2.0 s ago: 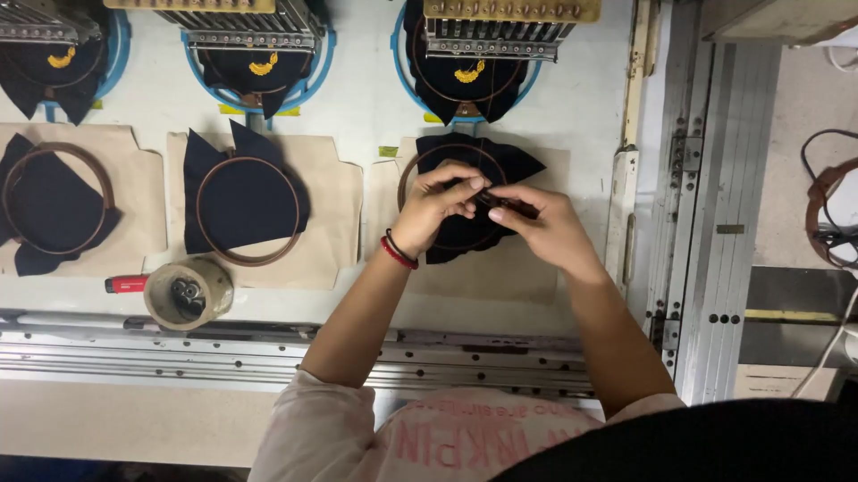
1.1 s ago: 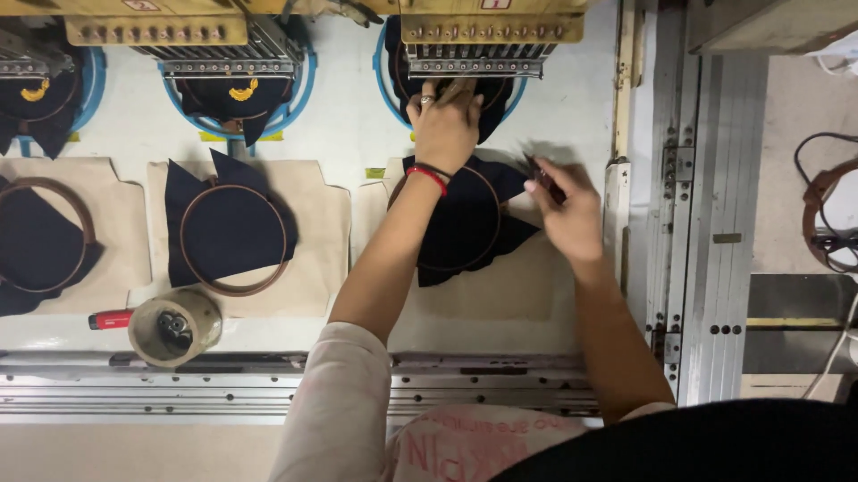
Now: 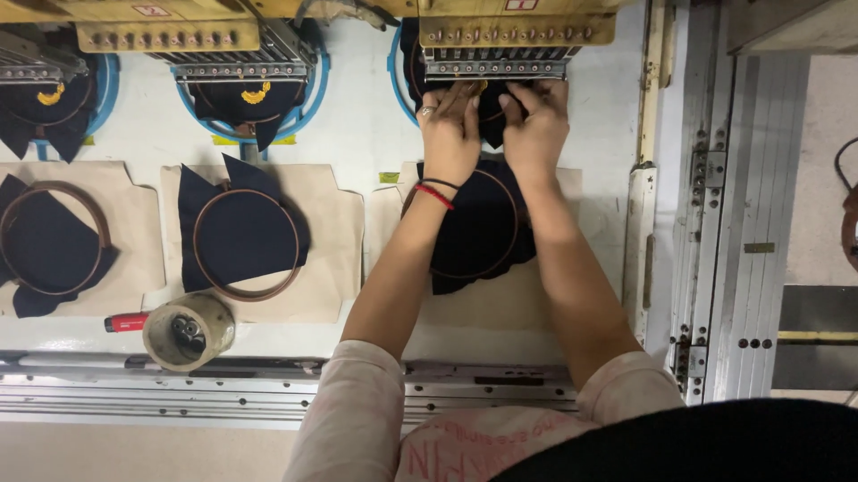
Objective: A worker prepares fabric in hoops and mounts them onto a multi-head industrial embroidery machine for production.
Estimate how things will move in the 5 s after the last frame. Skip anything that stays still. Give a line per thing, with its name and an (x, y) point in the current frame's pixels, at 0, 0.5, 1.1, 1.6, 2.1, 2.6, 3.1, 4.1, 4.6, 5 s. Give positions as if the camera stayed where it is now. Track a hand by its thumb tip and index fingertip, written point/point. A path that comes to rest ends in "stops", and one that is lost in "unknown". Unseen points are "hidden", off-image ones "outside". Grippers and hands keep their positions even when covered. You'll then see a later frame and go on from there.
red thread snips: (524, 100) (522, 99) (528, 100) hidden hidden hidden (543, 134) (554, 197) stops
left hand: (471, 99)/(481, 84) (471, 100)/(479, 84) (483, 113)/(487, 115) (473, 105)/(460, 83) (473, 107)/(460, 81) (474, 111)/(471, 90) (516, 141)/(517, 134) (474, 170)/(485, 151) (504, 22)/(510, 27) (535, 250)/(538, 248)
right hand: (506, 95)/(510, 81) (504, 96)/(508, 80) (514, 90)/(523, 80) (502, 98)/(514, 79) (502, 96)/(506, 83) (508, 95)/(513, 82) (526, 130)/(534, 112) (501, 362)/(497, 367) (507, 301)/(495, 287) (513, 296)/(489, 177)

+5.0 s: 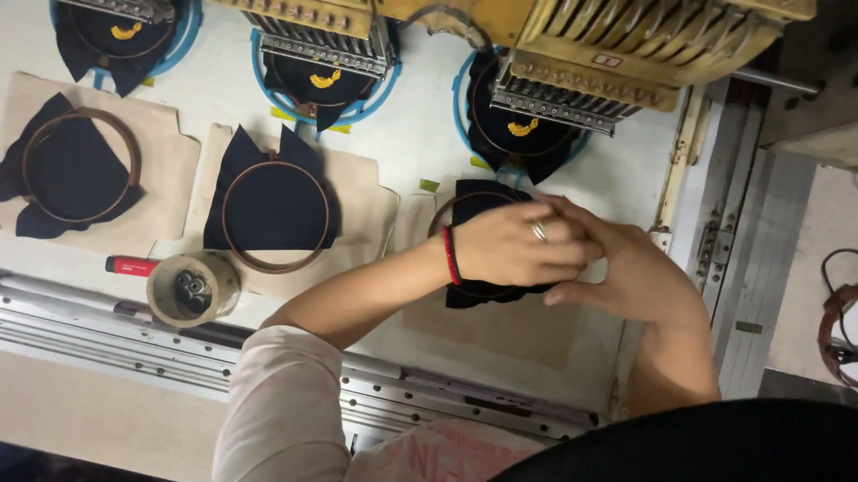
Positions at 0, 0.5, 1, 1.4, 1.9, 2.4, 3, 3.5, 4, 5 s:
left hand: (576, 265)/(576, 264) (550, 107)/(569, 136) (571, 99)/(579, 106) (563, 96)/(568, 99) (565, 99)/(570, 98) (565, 93)/(573, 103) (563, 99)/(570, 100) (529, 148)/(536, 155) (549, 124)/(555, 127) (558, 169)/(558, 163)
right hand: (543, 305)/(542, 193) (596, 108)/(598, 110) (608, 90)/(600, 97) (606, 87)/(601, 97) (605, 94)/(601, 108) (607, 88)/(603, 106) (594, 87)/(600, 84) (546, 159)/(546, 154) (573, 120)/(571, 120) (596, 167)/(598, 160)

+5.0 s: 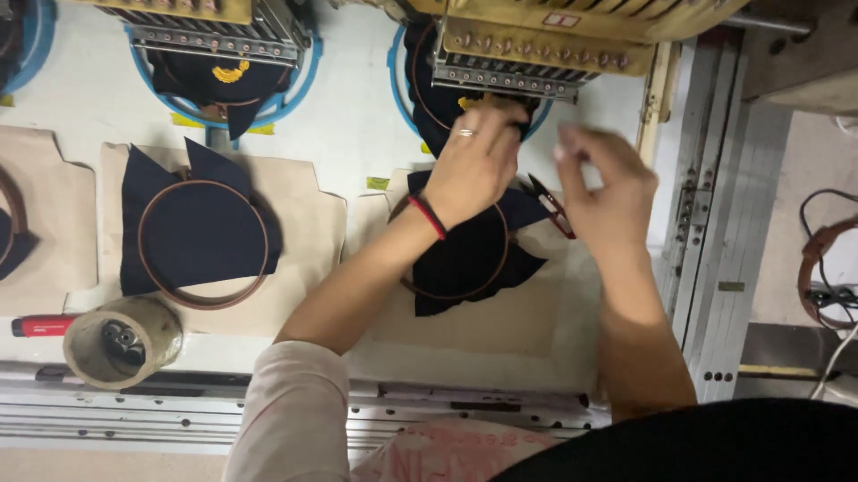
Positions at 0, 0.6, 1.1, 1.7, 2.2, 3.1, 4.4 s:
red thread snips: (551, 208) (567, 200) (511, 211) (514, 240) stops
left hand: (518, 147)/(518, 139) (485, 173)/(486, 167) (492, 178)/(491, 171) (491, 174)/(496, 174) (495, 132)/(509, 126) (490, 112)/(489, 107) (491, 106)/(495, 100)
right hand: (560, 141)/(562, 134) (584, 208)/(569, 195) (510, 217)/(511, 201) (515, 163)/(492, 146) (511, 119)/(517, 120) (508, 101)/(502, 102) (505, 94)/(502, 94)

